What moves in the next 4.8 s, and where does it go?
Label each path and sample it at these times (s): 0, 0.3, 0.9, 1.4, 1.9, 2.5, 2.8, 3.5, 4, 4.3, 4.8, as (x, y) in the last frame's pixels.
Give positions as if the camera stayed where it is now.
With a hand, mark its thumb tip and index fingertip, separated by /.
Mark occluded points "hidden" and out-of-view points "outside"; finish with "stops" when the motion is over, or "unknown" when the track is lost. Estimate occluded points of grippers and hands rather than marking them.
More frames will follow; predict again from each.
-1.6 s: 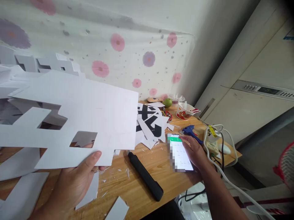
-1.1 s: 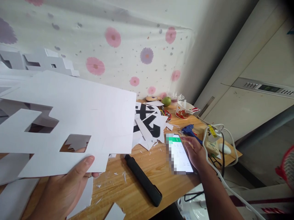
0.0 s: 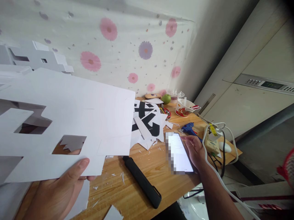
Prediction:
large white foam board with cut-out holes: (63, 120) (62, 119) (61, 120) (59, 120) (57, 120) (57, 120) (59, 120) (62, 120) stops
left hand: (88, 159)/(86, 154) (89, 158)/(84, 149) (90, 159)/(81, 143) (89, 159)/(86, 150) (89, 158)/(83, 144) (90, 158)/(85, 148) (90, 158)/(86, 149) (90, 158)/(85, 148) (91, 156)/(87, 146) (89, 158)/(84, 148) (91, 159)/(84, 152)
right hand: (187, 140)/(184, 139) (184, 141)/(181, 141) (183, 143)/(181, 143) (184, 143)/(181, 142) (186, 141)/(183, 139) (187, 142)/(184, 141) (192, 150)/(188, 151) (192, 149)/(187, 152) (188, 150)/(183, 147) (190, 151)/(184, 151) (190, 151)/(185, 155)

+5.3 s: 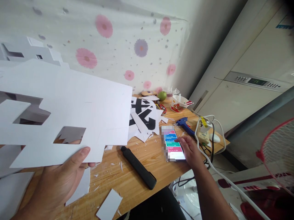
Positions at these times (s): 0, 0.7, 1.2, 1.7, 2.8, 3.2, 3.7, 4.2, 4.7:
left hand: (91, 147)/(86, 139) (91, 147)/(83, 135) (91, 147)/(83, 135) (89, 147)/(84, 138) (89, 148)/(85, 144) (89, 148)/(88, 147) (92, 146)/(83, 136) stops
right hand: (181, 139)/(177, 141) (187, 147)/(182, 149) (185, 146)/(181, 150) (180, 137)/(177, 134) (180, 132)/(177, 129) (180, 132)/(177, 130) (181, 133)/(177, 130) (180, 133)/(176, 133) (180, 134)/(176, 133)

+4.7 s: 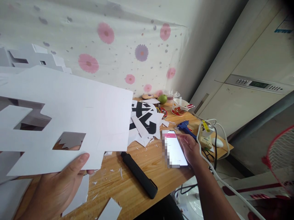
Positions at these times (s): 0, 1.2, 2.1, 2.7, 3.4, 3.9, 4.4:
right hand: (182, 139)/(177, 138) (186, 153)/(182, 154) (188, 153)/(183, 156) (190, 161)/(184, 161) (189, 168)/(184, 170) (187, 167)/(182, 170) (187, 165)/(182, 168)

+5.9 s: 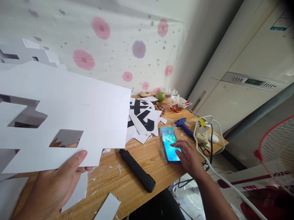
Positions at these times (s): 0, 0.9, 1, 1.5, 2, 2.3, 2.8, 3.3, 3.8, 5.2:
large white foam board with cut-out holes: (60, 114) (60, 115) (59, 115) (60, 115) (60, 114) (61, 114) (62, 115) (55, 115) (49, 114) (60, 114)
left hand: (87, 149)/(79, 139) (86, 150)/(80, 142) (88, 149)/(83, 142) (87, 149)/(81, 143) (87, 149)/(81, 142) (88, 150)/(79, 139) (87, 152)/(79, 139) (92, 151)/(86, 144) (91, 152)/(86, 146) (87, 152)/(81, 141)
right hand: (176, 150)/(175, 148) (175, 152)/(175, 154) (181, 151)/(180, 152) (184, 147)/(183, 148) (183, 150)/(181, 152) (179, 138)/(178, 136) (178, 135)/(176, 133) (175, 163)/(170, 158) (161, 188)/(160, 186) (180, 139)/(176, 134)

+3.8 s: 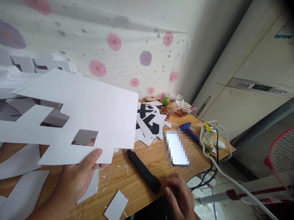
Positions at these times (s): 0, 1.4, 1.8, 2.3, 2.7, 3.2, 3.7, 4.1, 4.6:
left hand: (107, 149)/(102, 144) (101, 150)/(95, 140) (102, 148)/(96, 138) (102, 149)/(93, 139) (103, 148)/(96, 140) (102, 148)/(98, 139) (100, 150)/(95, 139) (102, 149)/(96, 136) (103, 148)/(95, 136)
right hand: (167, 189)/(165, 187) (185, 143)/(181, 139) (184, 142)/(181, 139) (186, 149)/(184, 148) (188, 152)/(185, 154) (189, 152)/(185, 154) (188, 151)/(185, 151) (183, 140)/(181, 137) (182, 140)/(180, 137)

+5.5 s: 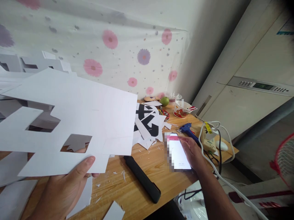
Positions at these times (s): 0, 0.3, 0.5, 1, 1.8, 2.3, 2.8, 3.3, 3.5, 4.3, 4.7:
left hand: (95, 156)/(91, 143) (95, 157)/(85, 140) (96, 156)/(85, 140) (95, 157)/(91, 150) (95, 156)/(88, 146) (94, 157)/(88, 147) (96, 155)/(89, 143) (93, 157)/(84, 143) (93, 155)/(89, 145) stops
right hand: (183, 142)/(180, 139) (192, 155)/(188, 151) (194, 169)/(191, 166) (190, 170)/(187, 171) (187, 157)/(186, 155) (183, 161)/(181, 159) (186, 160)/(185, 160) (191, 159)/(189, 161) (190, 159)/(187, 158) (194, 163)/(190, 162) (179, 167)/(174, 163)

